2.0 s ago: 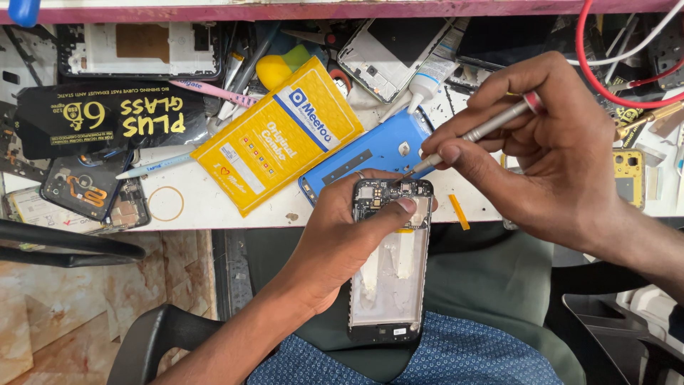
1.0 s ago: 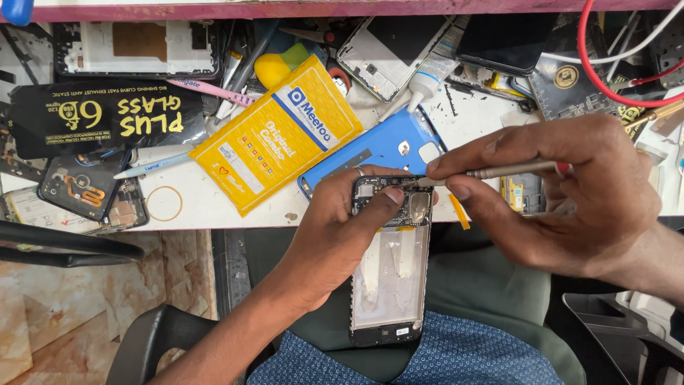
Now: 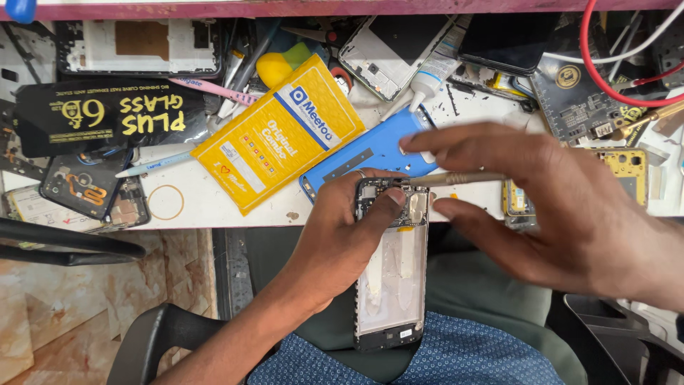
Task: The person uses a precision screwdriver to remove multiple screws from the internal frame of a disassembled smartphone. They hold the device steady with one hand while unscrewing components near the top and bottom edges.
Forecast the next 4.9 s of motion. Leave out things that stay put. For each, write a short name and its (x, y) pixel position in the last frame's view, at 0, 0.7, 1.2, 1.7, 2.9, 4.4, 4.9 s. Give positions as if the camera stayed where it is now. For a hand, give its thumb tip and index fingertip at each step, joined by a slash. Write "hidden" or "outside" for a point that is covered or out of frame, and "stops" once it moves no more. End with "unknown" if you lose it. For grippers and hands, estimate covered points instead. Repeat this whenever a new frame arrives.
disassembled smartphone frame: (391, 264) (400, 268) (396, 266) (410, 262) (409, 253) (421, 280) (420, 280)
silver precision screwdriver with red cap: (470, 178) (476, 169) (468, 170) (519, 152) (537, 163) hidden (502, 178)
left hand: (400, 193)/(413, 189) (413, 212)/(421, 187) (412, 202)/(418, 187) (429, 200)/(433, 181) (428, 190)/(433, 184) (452, 220)/(457, 219) (438, 225)/(449, 212)
right hand: (445, 217)/(466, 164) (437, 208)/(448, 139) (434, 198)/(443, 149) (486, 196)/(515, 139) (496, 177)/(495, 155) (480, 223)/(501, 176) (461, 222)/(498, 163)

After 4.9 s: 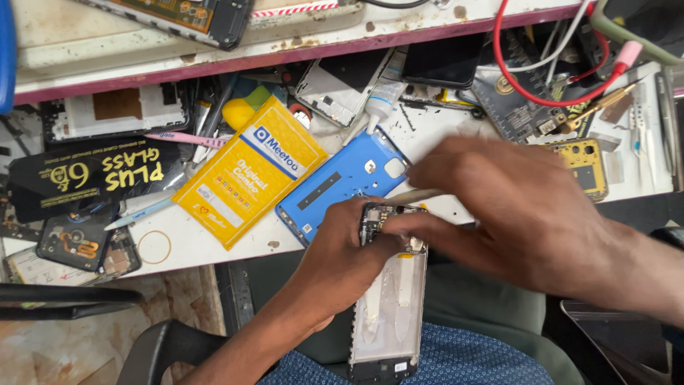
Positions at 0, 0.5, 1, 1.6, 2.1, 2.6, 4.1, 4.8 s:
disassembled smartphone frame: (389, 294) (390, 299) (381, 309) (341, 302) (339, 285) (346, 270) (356, 282) (356, 283)
silver precision screwdriver with red cap: (433, 192) (431, 197) (411, 197) (382, 148) (384, 148) (384, 170) (376, 187) (376, 187)
left hand: (400, 240)/(410, 226) (405, 237)/(415, 231) (400, 250)/(408, 241) (368, 247)/(377, 229) (357, 232)/(360, 224) (354, 226)/(352, 200) (364, 231)/(369, 215) (364, 231)/(370, 217)
right hand: (407, 236)/(424, 180) (407, 237)/(405, 184) (404, 232)/(388, 193) (378, 169)/(374, 147) (382, 166)/(379, 141) (394, 183)/(398, 147) (378, 204)/(373, 171) (379, 205)/(374, 172)

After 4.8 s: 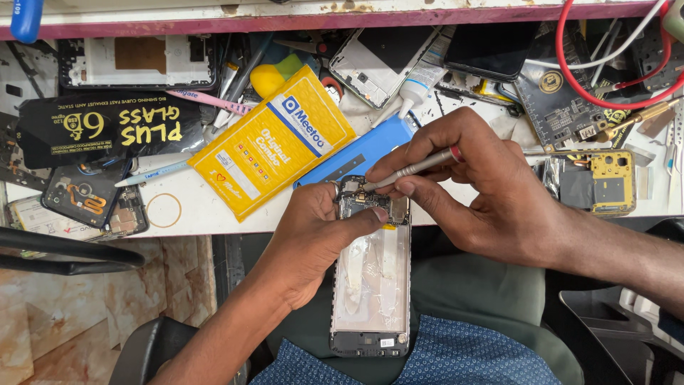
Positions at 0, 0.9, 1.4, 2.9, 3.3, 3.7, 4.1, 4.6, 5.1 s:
disassembled smartphone frame: (372, 267) (373, 274) (382, 278) (402, 295) (372, 295) (369, 290) (374, 272) (394, 251) (395, 257)
silver precision screwdriver with red cap: (411, 169) (399, 201) hidden (493, 188) (455, 155) (440, 159) (451, 146) (460, 156) (453, 161)
left hand: (386, 215)/(392, 201) (390, 230)/(396, 212) (399, 235)/(402, 223) (435, 257)/(415, 257) (418, 260)/(388, 253) (406, 252)/(386, 249) (408, 226)/(408, 221) (414, 220)/(414, 192) (415, 223)/(419, 193)
right hand: (410, 189)/(413, 153) (391, 227)/(379, 171) (404, 239)/(384, 191) (464, 221)/(482, 187) (448, 167)/(457, 151) (431, 175)/(430, 153) (451, 153)/(463, 132) (466, 153)/(477, 134) (457, 163)/(466, 138)

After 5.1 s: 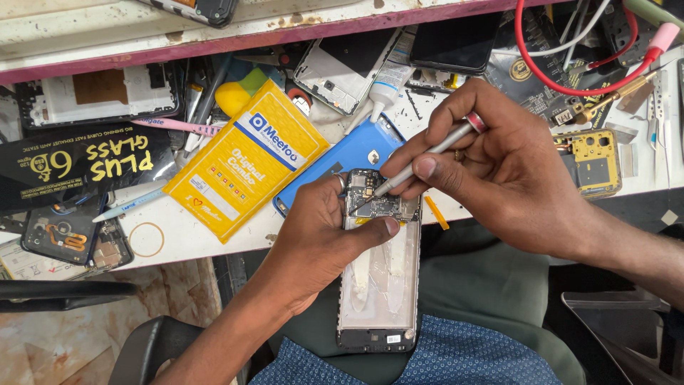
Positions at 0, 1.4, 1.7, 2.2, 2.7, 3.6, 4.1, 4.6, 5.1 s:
disassembled smartphone frame: (379, 262) (379, 262) (379, 260) (381, 259) (374, 254) (288, 225) (303, 220) (329, 226) (345, 242)
silver precision screwdriver with red cap: (423, 161) hidden hidden hidden hidden (410, 132) (411, 133) (409, 130) (388, 149)
left hand: (396, 226)/(398, 195) (397, 231)/(398, 213) (397, 223)/(395, 210) (384, 219)/(385, 200) (390, 228)/(390, 206) (303, 183)/(300, 160) (311, 187)/(311, 169) (334, 206)/(337, 180) (349, 216)/(353, 189)
right hand: (427, 163)/(433, 138) (412, 271)/(389, 243) (426, 257)/(378, 221) (433, 272)/(381, 249) (382, 260)/(397, 212) (407, 150)/(409, 132) (406, 147)/(408, 125) (416, 127)/(426, 101) (399, 145)/(403, 120)

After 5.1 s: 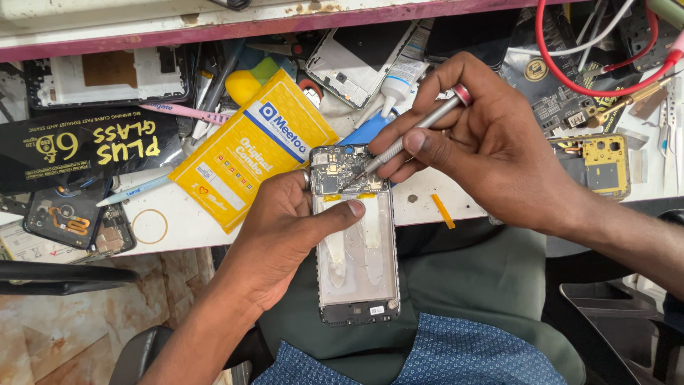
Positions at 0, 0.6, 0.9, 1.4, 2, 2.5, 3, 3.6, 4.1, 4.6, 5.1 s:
silver precision screwdriver with red cap: (405, 141) (403, 144) (403, 145) (412, 140) (413, 149) (411, 153) (411, 155) (412, 169) (418, 188) (413, 185) (407, 182)
left hand: (360, 208)/(365, 183) (361, 210)/(364, 182) (360, 208)/(363, 185) (351, 200)/(356, 190) (358, 211)/(355, 209) (357, 212)/(353, 217) (357, 213)/(353, 215) (359, 213)/(362, 210) (364, 221)/(375, 204) (360, 216)/(371, 202) (355, 207)/(354, 202)
right hand: (417, 138)/(423, 112) (414, 139)/(417, 116) (414, 139)/(417, 116) (418, 136)/(427, 108) (416, 148)/(425, 121) (417, 156)/(424, 127) (418, 159)/(425, 131) (412, 183)/(417, 143) (399, 213)/(408, 170) (408, 230)/(392, 195) (402, 222)/(406, 165)

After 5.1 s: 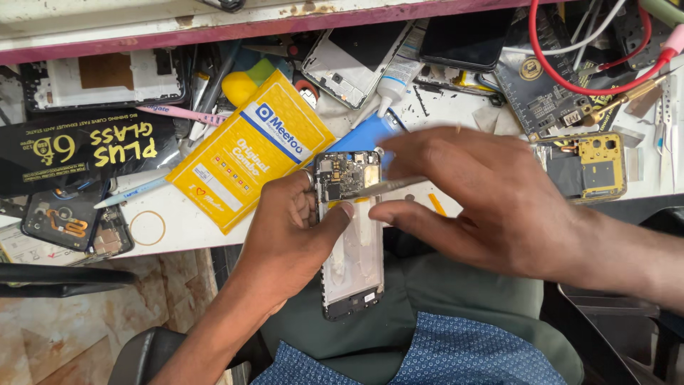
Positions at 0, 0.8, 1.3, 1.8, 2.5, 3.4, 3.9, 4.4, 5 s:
disassembled smartphone frame: (351, 235) (362, 244) (367, 242) (359, 237) (309, 215) (325, 218) (350, 238) (353, 242) (352, 245)
silver precision screwdriver with red cap: (404, 183) (411, 189) (408, 194) (412, 171) (417, 144) (424, 130) (411, 125) stops
left hand: (353, 207)/(352, 203) (363, 218)/(373, 197) (373, 213)/(374, 204) (360, 208)/(363, 200) (303, 180)/(306, 172) (325, 186)/(332, 179) (346, 201)/(353, 187) (349, 203)/(354, 190) (348, 206)/(354, 195)
right hand: (400, 223)/(403, 166) (372, 216)/(387, 159) (391, 215)/(413, 179) (383, 213)/(400, 176) (405, 158)/(408, 138) (428, 122)/(435, 105) (429, 110)/(432, 96) (427, 112)/(426, 97) (427, 115)/(428, 102)

